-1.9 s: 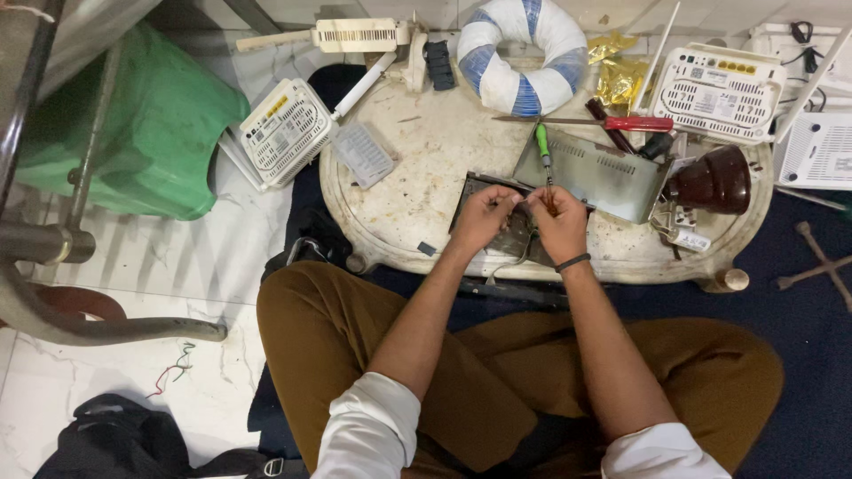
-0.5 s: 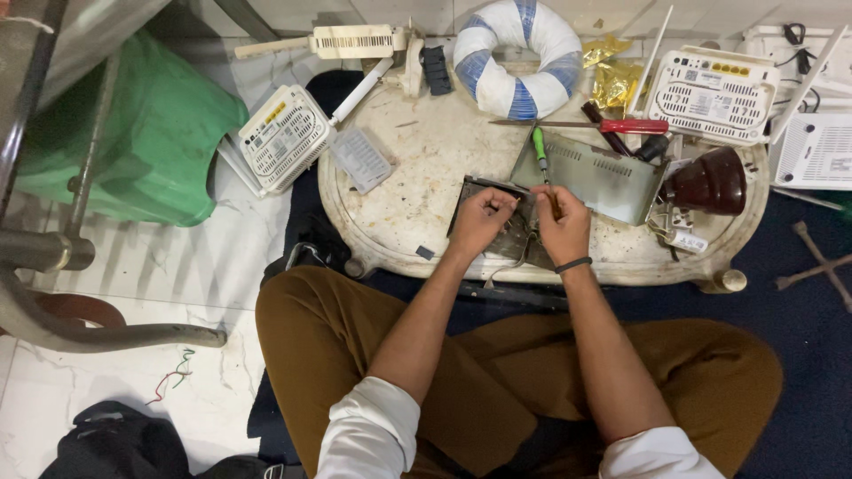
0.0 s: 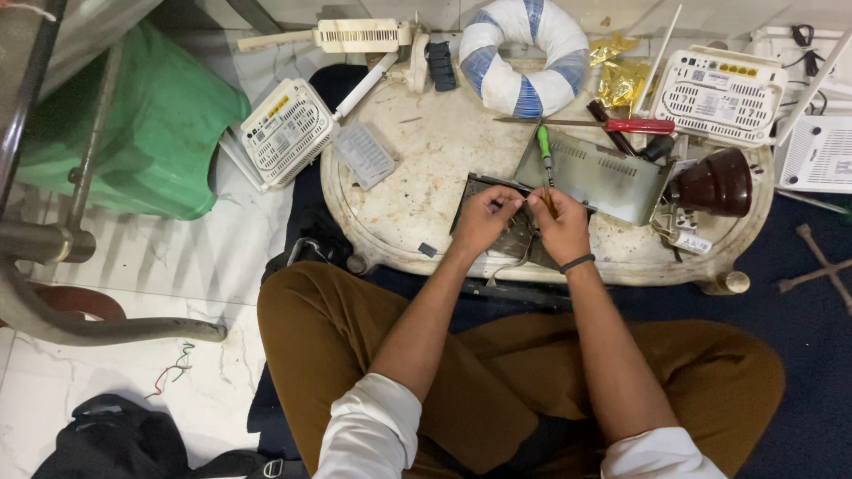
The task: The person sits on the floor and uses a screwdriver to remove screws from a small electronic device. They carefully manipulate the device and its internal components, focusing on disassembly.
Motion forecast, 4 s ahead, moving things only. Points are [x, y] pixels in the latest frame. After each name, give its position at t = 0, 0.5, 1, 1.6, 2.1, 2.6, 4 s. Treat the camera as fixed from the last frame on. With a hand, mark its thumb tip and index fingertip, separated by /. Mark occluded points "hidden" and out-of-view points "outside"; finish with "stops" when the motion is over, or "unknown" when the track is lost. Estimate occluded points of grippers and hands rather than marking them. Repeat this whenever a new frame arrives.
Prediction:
small yellow screwdriver: [550, 205] [548, 222] [550, 208] [553, 208] [553, 206] [540, 217] [547, 217]
left hand: [520, 204]/[521, 200] [521, 204]/[523, 202] [521, 201]/[522, 199] [527, 210]/[520, 210] [520, 200]/[519, 195] [518, 198]/[514, 180] [518, 200]/[524, 194]
right hand: [531, 198]/[529, 201] [528, 199]/[525, 201] [529, 201]/[528, 198] [534, 204]/[539, 206] [531, 197]/[537, 195] [517, 214]/[521, 207] [524, 211]/[523, 202]

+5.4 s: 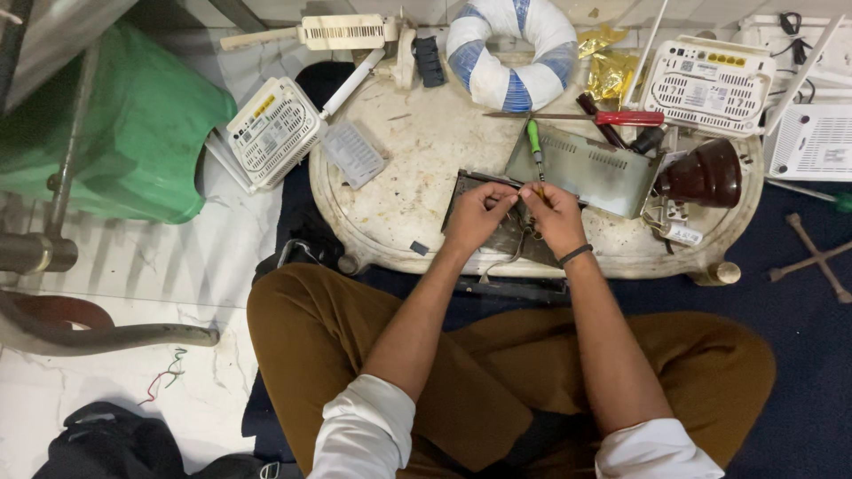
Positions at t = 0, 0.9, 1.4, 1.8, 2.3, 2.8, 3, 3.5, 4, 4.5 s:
small yellow screwdriver: [543, 202] [540, 206] [535, 214] [532, 213] [543, 234] [526, 215] [526, 214] [522, 214] [541, 234] [535, 209]
left hand: [515, 200]/[513, 194] [508, 203]/[507, 201] [505, 205]/[508, 205] [504, 208]/[505, 204] [506, 215]/[516, 203] [499, 203]/[501, 201] [497, 206]/[500, 206] [496, 207]/[500, 205] [502, 215]/[512, 206] [499, 196]/[500, 189]
right hand: [526, 192]/[521, 196] [517, 203]/[523, 194] [515, 209]/[522, 201] [517, 213]/[522, 202] [522, 207]/[521, 211] [510, 211]/[512, 198] [511, 212]/[513, 200] [509, 217]/[514, 204] [523, 208]/[522, 210] [511, 204]/[512, 195]

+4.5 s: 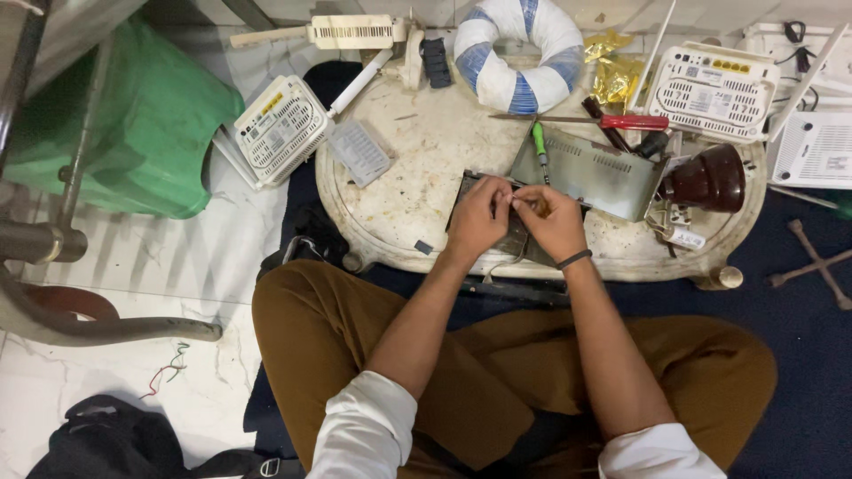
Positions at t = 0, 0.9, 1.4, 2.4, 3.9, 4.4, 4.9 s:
small yellow screwdriver: [539, 208] [530, 213] [540, 244] [536, 213] [549, 199] [542, 204] [550, 202]
left hand: [504, 194]/[505, 188] [505, 205]/[506, 199] [513, 214]/[523, 200] [503, 199]/[504, 197] [514, 193]/[513, 191] [513, 197]/[513, 195] [513, 202]/[512, 201]
right hand: [515, 203]/[517, 194] [516, 209]/[519, 200] [528, 207]/[536, 210] [515, 205]/[517, 195] [526, 188]/[529, 186] [523, 197]/[526, 192] [539, 190]/[542, 184]

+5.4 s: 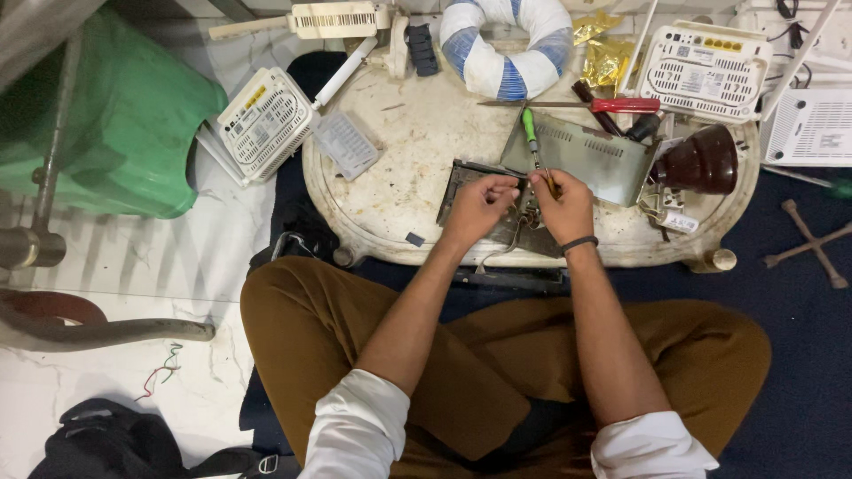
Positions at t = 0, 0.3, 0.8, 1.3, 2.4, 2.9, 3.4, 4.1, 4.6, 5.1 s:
open metal electronic device chassis: [503, 212] [502, 211] [504, 209] [508, 206] [484, 207] [482, 210] [474, 204] stops
small yellow screwdriver: [552, 188] [558, 188] [555, 192] [569, 195] [561, 191] [558, 192] [551, 195] [549, 196] [526, 189] [522, 188]
left hand: [516, 195]/[518, 183] [484, 176]/[480, 165] [463, 178]/[449, 163] [516, 198]/[522, 176] [509, 209]/[495, 184] [505, 214]/[493, 186] [522, 231]/[487, 184] [519, 226]/[487, 177] [520, 227]/[493, 186] [517, 223]/[495, 183]
right hand: [535, 178]/[535, 178] [541, 182]/[541, 177] [539, 189]/[540, 183] [556, 194]/[569, 197] [545, 193]/[552, 178] [547, 193]/[546, 181] [536, 198]/[542, 191] [537, 195]/[539, 184] [526, 190]/[522, 178] [532, 195]/[524, 182]

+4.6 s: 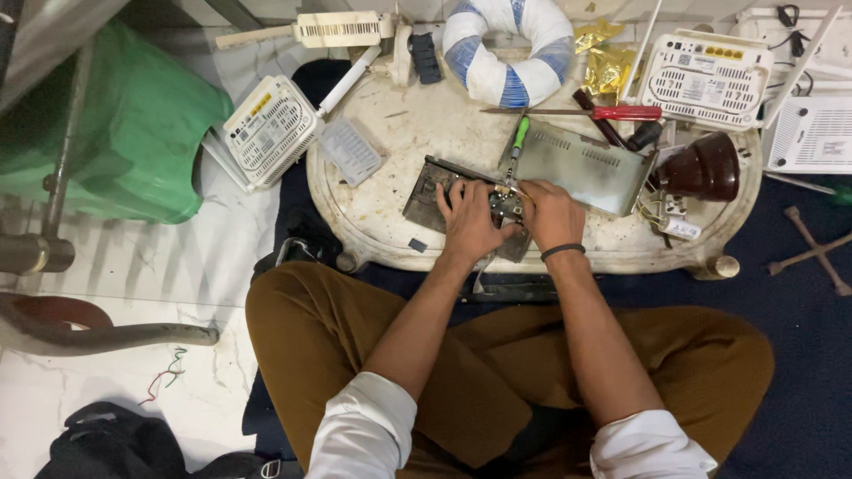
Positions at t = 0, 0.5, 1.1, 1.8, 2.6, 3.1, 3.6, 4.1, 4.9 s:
small yellow screwdriver: [523, 194] [519, 194] [541, 196] [546, 196] [552, 197] [557, 199] [549, 202] stops
left hand: [518, 232]/[491, 192] [515, 228]/[493, 189] [511, 230]/[487, 188] [508, 223]/[488, 199] [506, 224]/[495, 186] [518, 226]/[519, 199] [520, 232]/[521, 209] [514, 222]/[520, 212] [512, 225]/[516, 221]
right hand: [524, 196]/[520, 183] [530, 200]/[522, 188] [529, 197]/[536, 184] [533, 197]/[543, 184] [534, 197]/[542, 187] stops

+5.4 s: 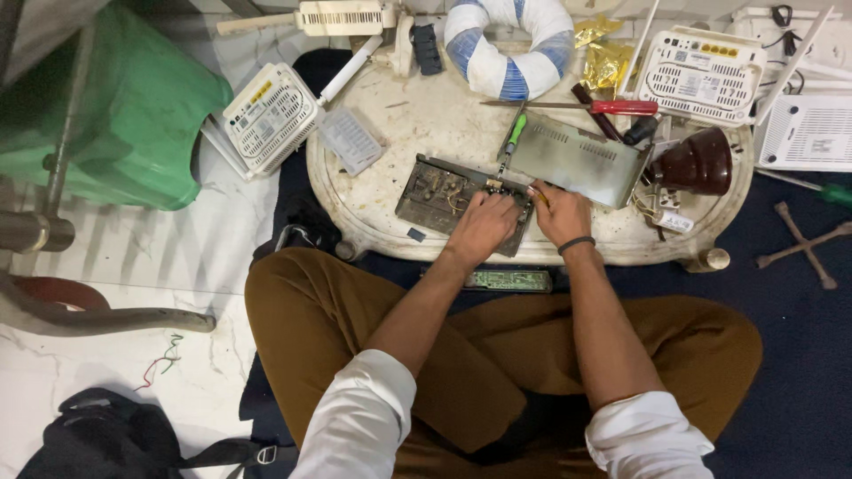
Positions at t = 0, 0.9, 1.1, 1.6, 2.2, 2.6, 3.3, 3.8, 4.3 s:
open metal electronic device chassis: [467, 205] [464, 205] [465, 205] [466, 210] [466, 210] [475, 213] [477, 218] stops
left hand: [513, 222]/[518, 213] [511, 225]/[516, 212] [513, 222]/[518, 210] [503, 199]/[503, 164] [495, 186]/[489, 166] [500, 187]/[492, 169] [504, 192]/[494, 176] stops

